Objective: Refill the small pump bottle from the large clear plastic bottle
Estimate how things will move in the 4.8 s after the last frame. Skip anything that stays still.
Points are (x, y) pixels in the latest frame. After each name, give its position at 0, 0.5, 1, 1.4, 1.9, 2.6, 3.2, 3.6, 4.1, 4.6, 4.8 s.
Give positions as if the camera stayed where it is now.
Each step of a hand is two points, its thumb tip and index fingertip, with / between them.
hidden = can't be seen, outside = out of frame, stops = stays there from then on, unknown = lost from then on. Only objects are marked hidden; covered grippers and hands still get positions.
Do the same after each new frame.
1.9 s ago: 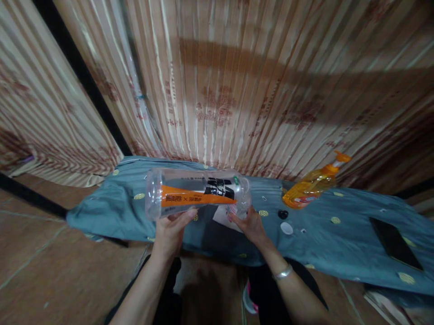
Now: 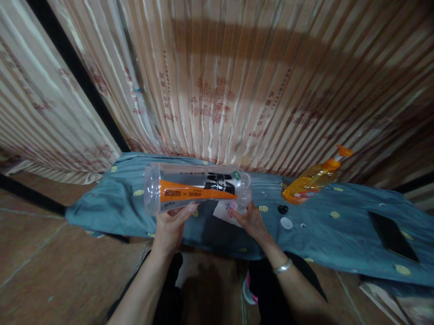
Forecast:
left hand: (198, 202)/(189, 188) (198, 202)/(188, 186) (198, 202)/(188, 184) (198, 202)/(186, 185) (198, 201)/(184, 182) (198, 202)/(181, 176) stops

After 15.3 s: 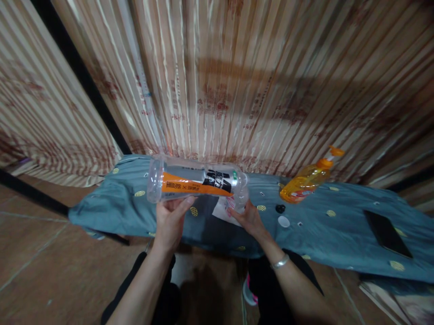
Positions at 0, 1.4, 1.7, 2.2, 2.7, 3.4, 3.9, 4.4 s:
left hand: (198, 194)/(185, 174) (197, 192)/(184, 172) (199, 189)/(187, 176) (197, 187)/(188, 183) (197, 189)/(185, 175) (197, 192)/(184, 172) stops

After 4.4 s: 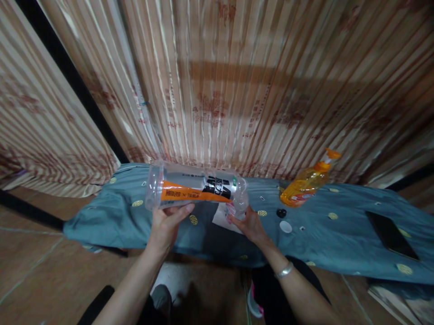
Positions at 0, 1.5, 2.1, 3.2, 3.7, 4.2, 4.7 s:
left hand: (196, 204)/(181, 180) (197, 202)/(183, 178) (195, 200)/(182, 178) (198, 202)/(187, 188) (200, 201)/(186, 188) (199, 200)/(181, 182) (199, 199)/(182, 186)

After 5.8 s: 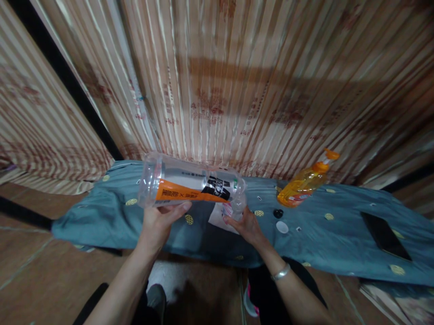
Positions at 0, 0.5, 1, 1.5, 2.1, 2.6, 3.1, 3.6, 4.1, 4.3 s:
left hand: (196, 201)/(179, 177) (195, 200)/(180, 188) (195, 200)/(178, 187) (197, 200)/(179, 175) (197, 200)/(180, 174) (197, 200)/(180, 175) (197, 199)/(182, 175) (196, 199)/(179, 173) (196, 200)/(181, 179) (198, 200)/(181, 178)

